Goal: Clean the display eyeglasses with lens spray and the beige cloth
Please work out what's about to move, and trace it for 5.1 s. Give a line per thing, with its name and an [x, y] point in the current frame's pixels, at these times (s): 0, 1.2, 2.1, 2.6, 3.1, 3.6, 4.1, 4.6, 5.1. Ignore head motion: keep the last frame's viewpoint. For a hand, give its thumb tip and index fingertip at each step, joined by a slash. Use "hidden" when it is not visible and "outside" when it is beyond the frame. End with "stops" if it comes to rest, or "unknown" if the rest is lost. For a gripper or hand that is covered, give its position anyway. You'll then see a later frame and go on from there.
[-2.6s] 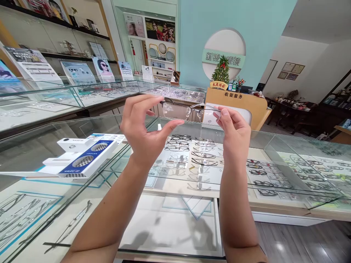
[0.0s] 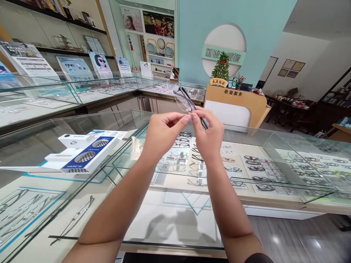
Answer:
dark half-rim eyeglasses: [188, 104] [158, 139] stops
round thin-rimmed eyeglasses: hidden hidden hidden [175, 147] [196, 117] [199, 121] [202, 125] [202, 121] [202, 122]
left hand: [193, 116]/[192, 121] [173, 149]/[171, 154] [175, 143]/[175, 146] [179, 145]/[178, 147] [197, 118]/[195, 120] [199, 123]/[197, 125] [203, 128]/[200, 129] [200, 125]/[198, 126] [199, 127]/[197, 128]
right hand: [193, 114]/[188, 116] [225, 126]/[230, 138] [224, 127]/[224, 140] [218, 130]/[222, 142] [205, 122]/[211, 123] [204, 125]/[210, 129] [203, 126]/[208, 128] [205, 125]/[210, 126] [218, 120]/[219, 122]

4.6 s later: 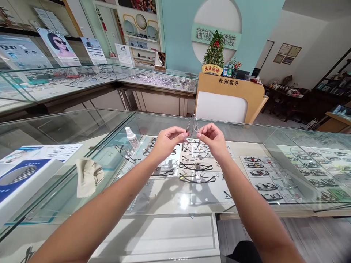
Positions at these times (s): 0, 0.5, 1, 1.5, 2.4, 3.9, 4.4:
round thin-rimmed eyeglasses: [192, 128] [192, 128] [193, 132] [190, 126] [188, 138] [195, 128] [186, 135]
small white spray bottle: [132, 138] [132, 138] [132, 138] [132, 138] [132, 138] [166, 132] [165, 136]
left hand: [189, 135]/[187, 134] [188, 136]/[186, 136] [191, 139]/[189, 140] [189, 134]/[186, 134] [187, 134]/[189, 136] [167, 120]/[172, 132] [162, 117]/[170, 140]
right hand: [196, 134]/[205, 134] [216, 125]/[218, 128] [193, 134]/[195, 135] [202, 135]/[206, 118] [185, 142]/[183, 135] [191, 137]/[187, 131] [183, 144]/[176, 141]

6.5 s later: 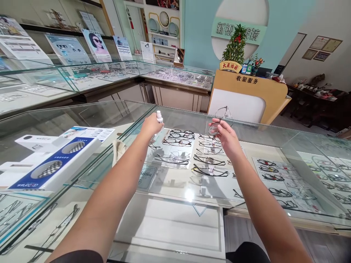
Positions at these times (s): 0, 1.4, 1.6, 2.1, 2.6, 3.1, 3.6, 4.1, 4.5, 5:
round thin-rimmed eyeglasses: [219, 121] [222, 121] [222, 122] [222, 122] [217, 124] [211, 128] [211, 136] [210, 135] [209, 135] [213, 133]
beige cleaning cloth: [118, 150] [116, 165] [115, 166] [113, 172] [91, 187] hidden [247, 128] [233, 129] [244, 128] [241, 121]
left hand: [168, 125]/[160, 121] [119, 159]/[113, 151] unknown
right hand: [217, 125]/[212, 121] [219, 125]/[213, 121] [219, 125]/[213, 121] [219, 125]/[214, 121] [215, 128]/[209, 124] [214, 133]/[205, 131] [216, 135]/[204, 136] [216, 133]/[204, 136] [215, 136]/[203, 136] [216, 129]/[206, 133]

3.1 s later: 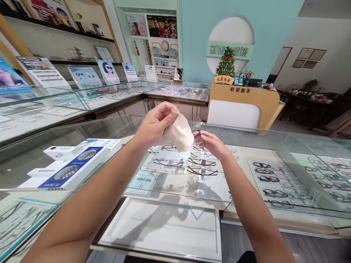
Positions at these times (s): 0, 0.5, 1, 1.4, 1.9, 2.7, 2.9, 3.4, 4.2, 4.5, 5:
round thin-rimmed eyeglasses: [198, 132] [197, 139] [197, 138] [195, 138] [199, 136] [195, 138] [196, 138] [196, 138] [198, 136] [194, 138] [194, 138]
beige cleaning cloth: [179, 132] [192, 127] [191, 129] [192, 127] [197, 125] [192, 129] stops
left hand: [179, 114]/[176, 114] [184, 114]/[183, 114] [194, 124]/[190, 119] [196, 122]/[184, 128] [204, 124]/[202, 129] [199, 127]/[196, 132] [195, 124]/[193, 133] [197, 126]/[194, 132] [196, 128]/[196, 131] [195, 124]/[194, 132] [195, 123]/[195, 133]
right hand: [200, 136]/[193, 136] [200, 137]/[192, 139] [199, 135]/[192, 139] [199, 137]/[191, 139] [200, 132]/[195, 136] [195, 136]/[192, 144] [197, 135]/[193, 143] [195, 135]/[192, 145] [199, 132]/[196, 141] [193, 136]/[190, 145] [193, 136]/[190, 145]

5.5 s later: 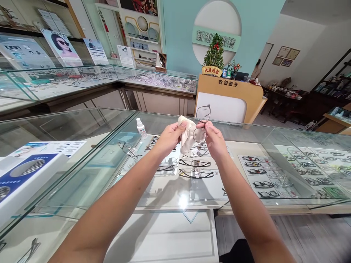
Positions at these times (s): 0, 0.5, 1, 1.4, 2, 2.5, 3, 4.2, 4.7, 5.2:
round thin-rimmed eyeglasses: [201, 123] [197, 125] [200, 124] [198, 125] [200, 123] [200, 124] [199, 124] [200, 123] [194, 130] [194, 121]
beige cleaning cloth: [186, 133] [190, 140] [192, 140] [190, 139] [189, 133] [190, 135] [193, 136] [170, 126] [181, 134] [172, 128]
left hand: [189, 122]/[190, 130] [198, 131]/[193, 140] [202, 141]/[200, 137] [200, 132]/[198, 132] [199, 132]/[197, 129] [200, 135]/[198, 131] [197, 134]/[197, 134] [179, 120]/[173, 132] [196, 138]/[191, 119] [190, 126]/[178, 110]
right hand: [205, 123]/[197, 130] [198, 127]/[189, 132] [201, 124]/[192, 126] [197, 127]/[188, 129] [197, 128]/[194, 138] [199, 127]/[192, 129] [200, 126]/[194, 127] [205, 125]/[201, 130] [203, 132]/[200, 140] [199, 130]/[211, 115]

